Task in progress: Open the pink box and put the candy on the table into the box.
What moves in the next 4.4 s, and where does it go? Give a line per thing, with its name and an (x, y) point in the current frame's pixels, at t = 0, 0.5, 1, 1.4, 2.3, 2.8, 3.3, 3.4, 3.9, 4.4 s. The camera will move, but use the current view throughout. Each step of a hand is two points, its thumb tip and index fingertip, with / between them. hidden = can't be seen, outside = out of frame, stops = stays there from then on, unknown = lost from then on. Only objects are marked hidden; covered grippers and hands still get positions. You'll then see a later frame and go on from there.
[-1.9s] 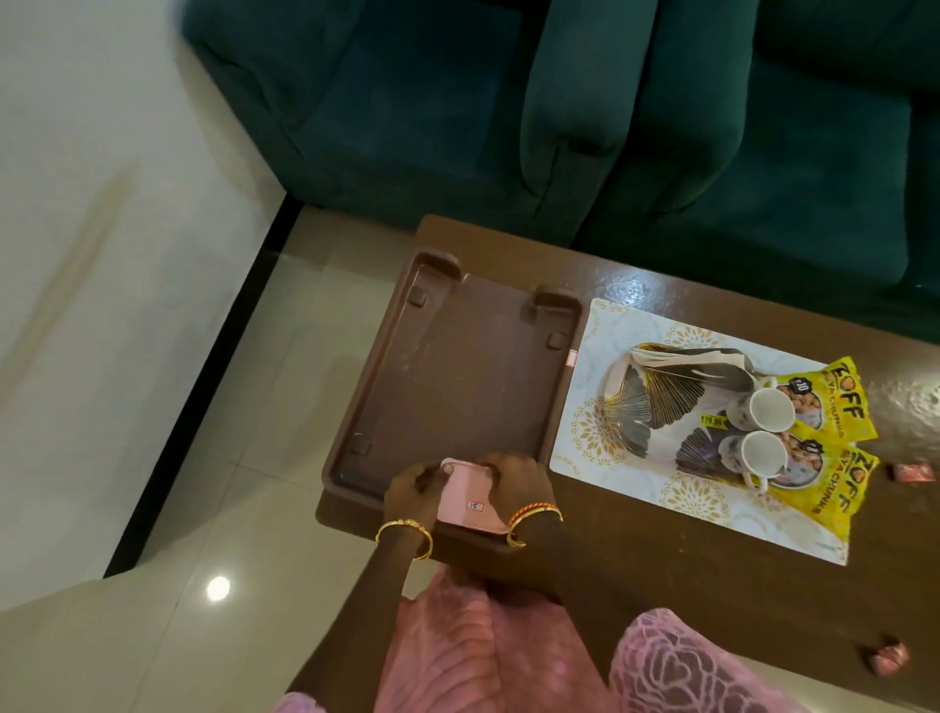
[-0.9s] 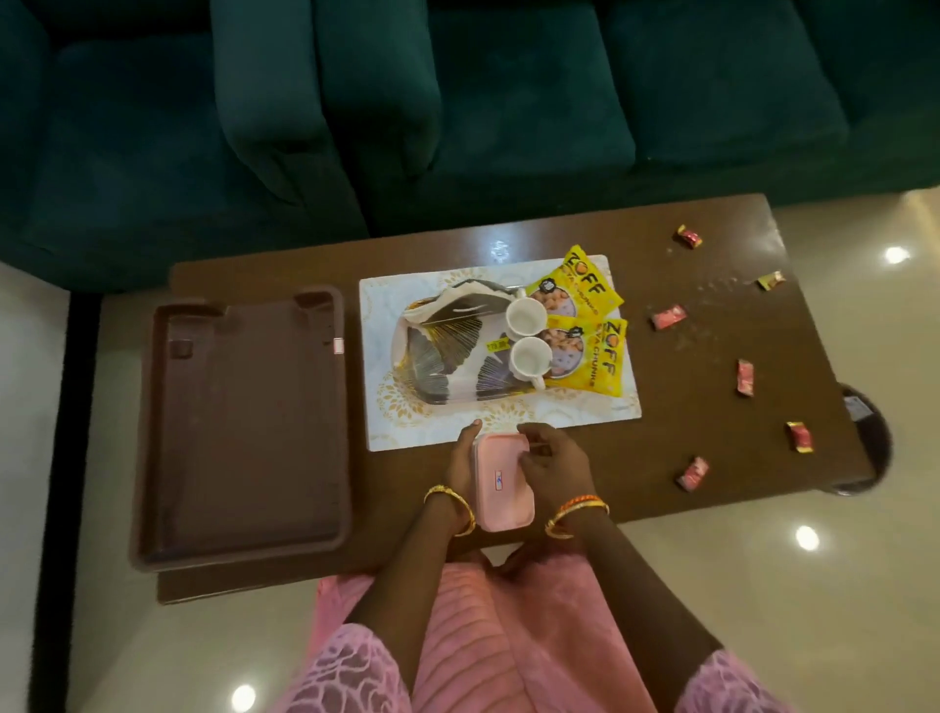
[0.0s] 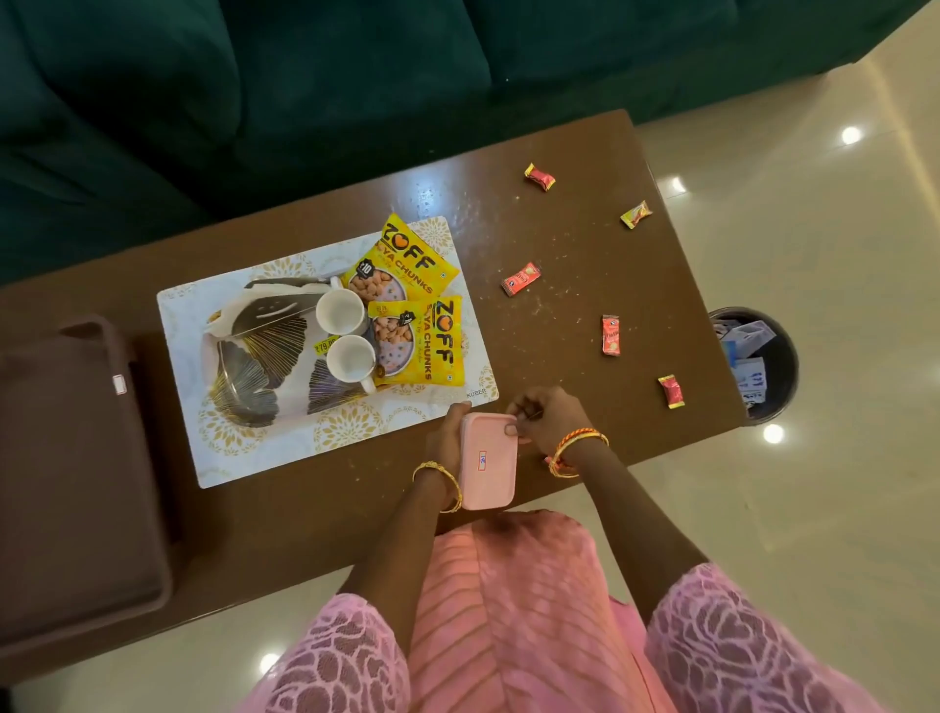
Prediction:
clear plastic box: (485, 462) (478, 429) (481, 442) (479, 447) (491, 448) (500, 430) (530, 395) (537, 392) (551, 385) (560, 386)
pink box lid: (489, 460) (509, 430) (543, 365) stops
orange-red wrapped candy: (555, 453) (555, 453) (555, 453) (555, 453) (535, 434) (512, 416) (543, 380) (548, 375) (560, 369) (572, 371)
orange-red wrapped candy: (609, 335) (609, 335) (609, 335) (609, 335) (609, 335) (609, 335) (613, 333) (611, 330) (621, 337) (557, 381)
left hand: (475, 403)/(487, 439) (464, 382)/(480, 407) (465, 399)/(496, 417) (459, 397)/(494, 419) (481, 399)/(506, 420) (489, 384)/(516, 402) (518, 347)/(547, 364) (524, 345)/(550, 360) (535, 340)/(561, 354) (544, 342)/(567, 357)
right hand: (514, 431)/(511, 420) (547, 403)/(535, 389) (552, 409)/(544, 392) (574, 421)/(567, 404) (528, 441)/(534, 432) (595, 361)/(597, 360) (612, 325)/(623, 331) (603, 329)/(619, 334) (606, 341)/(627, 342) (648, 379)/(658, 377)

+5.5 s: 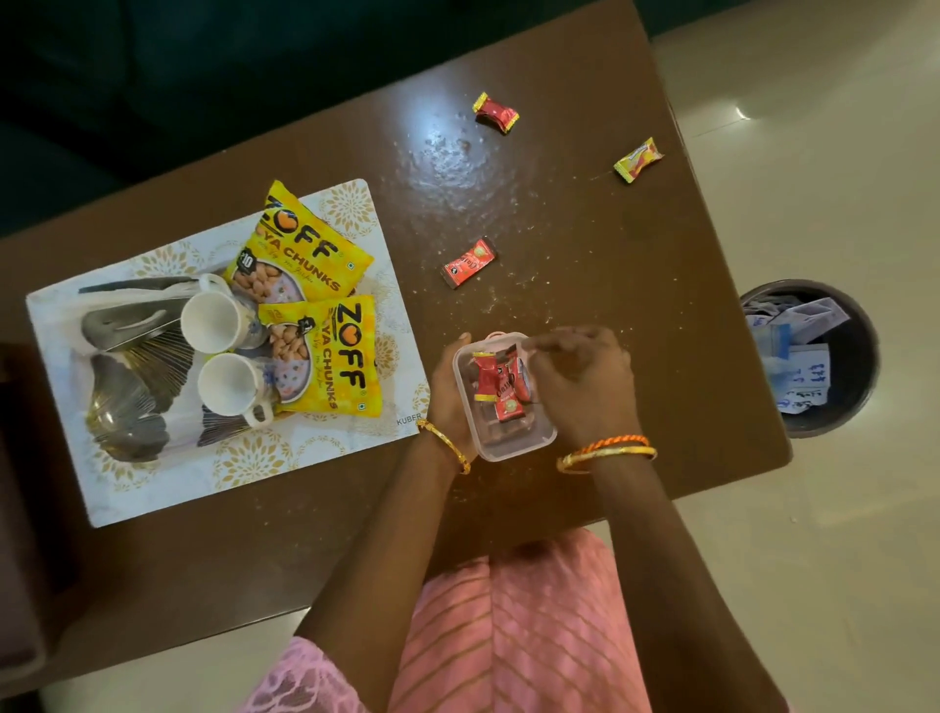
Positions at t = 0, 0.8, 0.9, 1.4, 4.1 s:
clear plastic box: (504, 397) (451, 402) (451, 401) (443, 400) (472, 349)
orange-red wrapped candy: (520, 376) (462, 380) (462, 379) (456, 378) (488, 331)
orange-red wrapped candy: (507, 400) (447, 405) (447, 404) (434, 408) hidden
red candy with yellow ends: (486, 376) (430, 388) (431, 386) (423, 382) (451, 340)
orange-red wrapped candy: (470, 263) (467, 270) (471, 275) (446, 389) (470, 334)
red candy with yellow ends: (496, 113) (496, 113) (496, 113) (496, 113) (485, 382)
yellow wrapped candy: (637, 160) (637, 160) (637, 160) (637, 160) (610, 203)
left hand: (470, 340)/(520, 348) (412, 354)/(467, 362) (412, 352)/(466, 361) (407, 350)/(456, 357) (439, 299)/(482, 307)
right hand: (542, 348)/(529, 340) (482, 270)/(479, 256) (482, 273)/(486, 272) (461, 360)/(455, 367) (585, 193)/(601, 199)

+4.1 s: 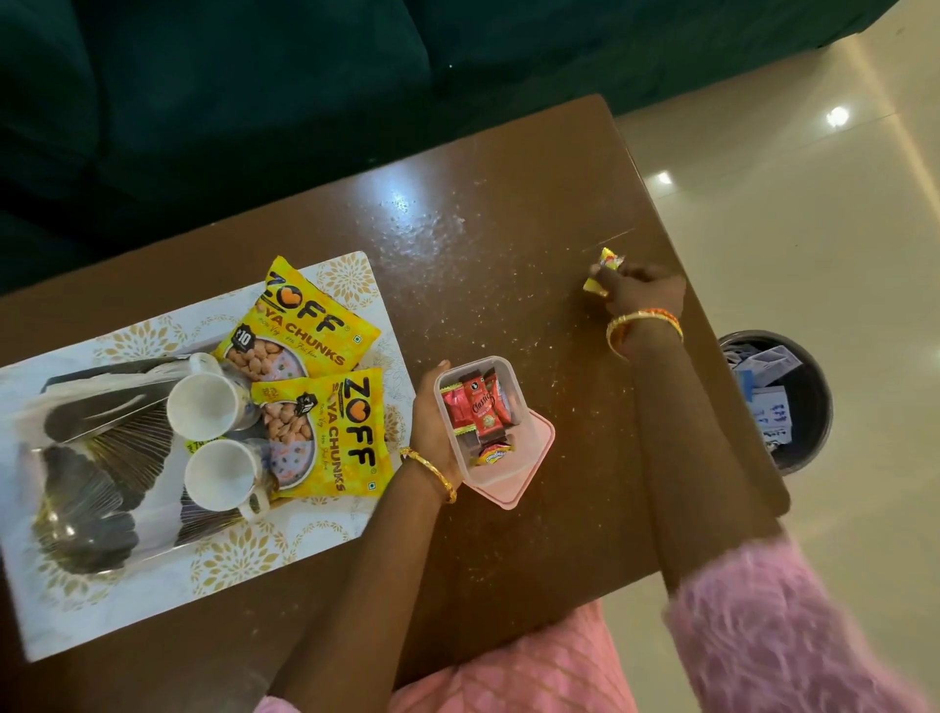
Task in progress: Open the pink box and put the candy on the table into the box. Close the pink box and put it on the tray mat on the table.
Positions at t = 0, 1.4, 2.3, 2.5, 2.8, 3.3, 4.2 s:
clear plastic box: (483, 418) (481, 527) (481, 520) (479, 515) (479, 515) (494, 521) (500, 609)
pink box lid: (514, 463) (466, 481) (470, 530) (468, 526) (468, 523) (482, 544) outside
orange-red wrapped candy: (499, 398) (490, 503) hidden hidden hidden hidden hidden
red candy with yellow ends: (458, 409) (449, 508) hidden hidden hidden hidden hidden
orange-red wrapped candy: (480, 403) (470, 503) hidden hidden hidden hidden hidden
red candy with yellow ends: (491, 448) (483, 559) hidden hidden hidden hidden hidden
yellow wrapped candy: (604, 272) (473, 536) hidden hidden hidden hidden hidden
left hand: (449, 369)/(490, 375) (451, 467)/(491, 470) (435, 444)/(504, 476) (450, 451)/(503, 473) (458, 469)/(491, 478) (483, 480)/(507, 475) (511, 694)/(495, 633)
right hand: (589, 267)/(603, 271) (516, 495)/(478, 467) (498, 590)/(462, 542) (490, 578)/(461, 533) (492, 566)/(468, 537) (503, 448)/(487, 468) (521, 507)/(503, 548)

